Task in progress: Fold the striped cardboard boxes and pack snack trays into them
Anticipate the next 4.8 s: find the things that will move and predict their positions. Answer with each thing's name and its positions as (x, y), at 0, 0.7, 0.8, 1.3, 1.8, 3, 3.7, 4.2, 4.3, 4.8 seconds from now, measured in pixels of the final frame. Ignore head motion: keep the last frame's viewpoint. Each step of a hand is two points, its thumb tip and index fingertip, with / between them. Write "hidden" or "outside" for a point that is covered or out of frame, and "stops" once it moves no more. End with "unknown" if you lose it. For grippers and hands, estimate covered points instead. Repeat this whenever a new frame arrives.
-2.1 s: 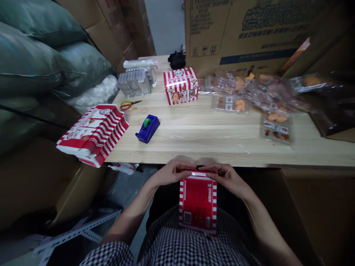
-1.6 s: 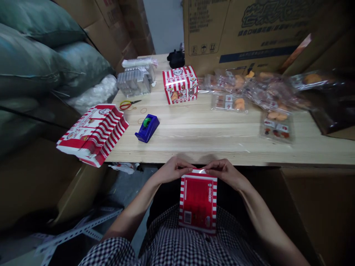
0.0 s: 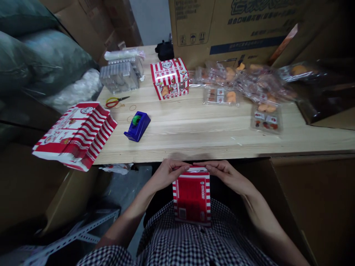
left hand: (190, 168)/(195, 168) (190, 170)/(196, 167) (190, 171)/(196, 167) (190, 173)/(198, 168) (189, 174)/(196, 170) (190, 174)/(198, 171) (197, 167)/(200, 169) (198, 169)/(203, 166) (198, 168)/(203, 166) (200, 171)/(198, 172)
right hand: (206, 168)/(197, 163) (206, 177)/(199, 160) (207, 179)/(199, 161) (206, 174)/(201, 169) (205, 173)/(200, 170) (208, 178)/(201, 171) (205, 177)/(202, 163) (206, 176)/(201, 162) (207, 176)/(201, 161) (204, 178)/(198, 165)

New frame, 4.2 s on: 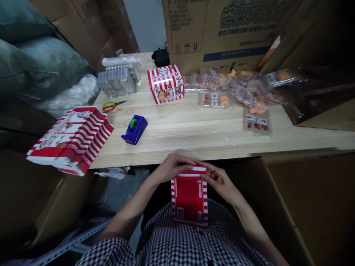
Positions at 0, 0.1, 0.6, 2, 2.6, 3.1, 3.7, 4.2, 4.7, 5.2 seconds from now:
left hand: (194, 168)/(199, 166) (194, 168)/(199, 165) (196, 170)/(194, 171) (199, 168)/(190, 169) (188, 171)/(195, 170) (178, 172)/(184, 169) (178, 170)/(185, 168) (178, 173)/(184, 169) (177, 181)/(182, 170) (180, 175)/(186, 168)
right hand: (202, 175)/(196, 162) (202, 175)/(197, 161) (200, 176)/(194, 165) (200, 176)/(194, 161) (205, 177)/(197, 166) (198, 175)/(196, 172) (190, 171)/(191, 173) (194, 171)/(189, 172) (199, 181)/(190, 170) (202, 178)/(197, 167)

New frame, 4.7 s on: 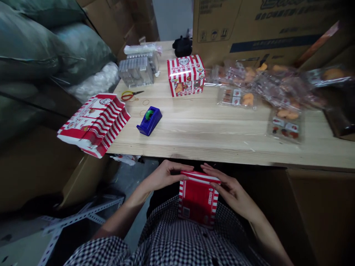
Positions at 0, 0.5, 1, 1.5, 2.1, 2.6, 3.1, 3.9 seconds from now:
red-and-white striped cardboard box: (198, 199) (199, 197) (203, 196) (212, 182) (214, 178) (223, 167) (210, 152) (220, 164)
left hand: (188, 180)/(194, 169) (191, 174)/(198, 168) (194, 174)/(200, 170) (148, 129)/(139, 124) (138, 125)/(139, 127) (147, 134)/(148, 136) (210, 150)/(194, 126) (204, 161)/(209, 148)
right hand: (212, 184)/(203, 170) (215, 181)/(210, 168) (217, 182)/(211, 175) (223, 173)/(219, 165) (229, 174)/(227, 165) (234, 174)/(240, 170) (215, 163)/(213, 156) (227, 170)/(236, 148)

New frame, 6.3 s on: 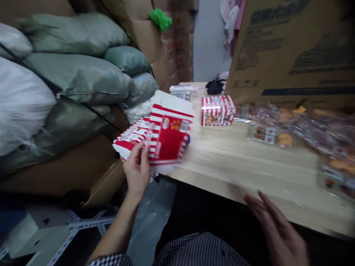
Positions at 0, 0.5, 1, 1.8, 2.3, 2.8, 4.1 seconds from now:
red-and-white striped cardboard box: (170, 133) (243, 205) (245, 206) (238, 227) (242, 242) (238, 237) (240, 240)
left hand: (151, 150)/(149, 141) (233, 213)/(221, 185) (235, 206)/(233, 196) (218, 187)/(222, 184) (216, 190)/(221, 191) (219, 186)/(224, 190) (224, 191)/(224, 185)
right hand: (256, 210)/(258, 190) (251, 204)/(271, 190) (256, 204)/(259, 189) (244, 221)/(244, 198) (256, 214)/(252, 197) (252, 204)/(251, 204) (259, 215)/(256, 203)

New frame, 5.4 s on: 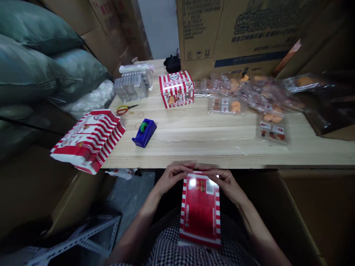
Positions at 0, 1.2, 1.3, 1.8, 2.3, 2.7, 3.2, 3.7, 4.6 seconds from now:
left hand: (190, 174)/(193, 172) (192, 181)/(202, 174) (193, 182)/(201, 175) (193, 179)/(200, 168) (193, 186)/(202, 178) (190, 178)/(196, 175) (191, 180)/(193, 166) (195, 182)/(198, 181) (195, 190)/(203, 184)
right hand: (209, 175)/(204, 174) (215, 179)/(205, 172) (215, 181)/(205, 174) (214, 173)/(209, 168) (220, 177)/(217, 170) (215, 183)/(205, 177) (209, 178)/(204, 173) (208, 188)/(201, 182) (224, 187)/(214, 184)

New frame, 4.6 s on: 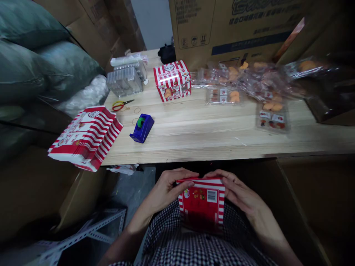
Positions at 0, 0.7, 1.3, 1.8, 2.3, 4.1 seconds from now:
red-and-white striped cardboard box: (202, 205) (204, 200) (204, 202) (202, 199) (193, 189) (202, 185)
left hand: (193, 183)/(201, 177) (194, 176)/(207, 169) (195, 215)/(207, 209) (191, 210)/(203, 204) (184, 161)/(188, 151) (135, 130)/(136, 134)
right hand: (222, 178)/(213, 176) (216, 177)/(208, 170) (209, 197)/(203, 185) (208, 199)/(200, 192) (202, 159)/(195, 151) (214, 167)/(211, 160)

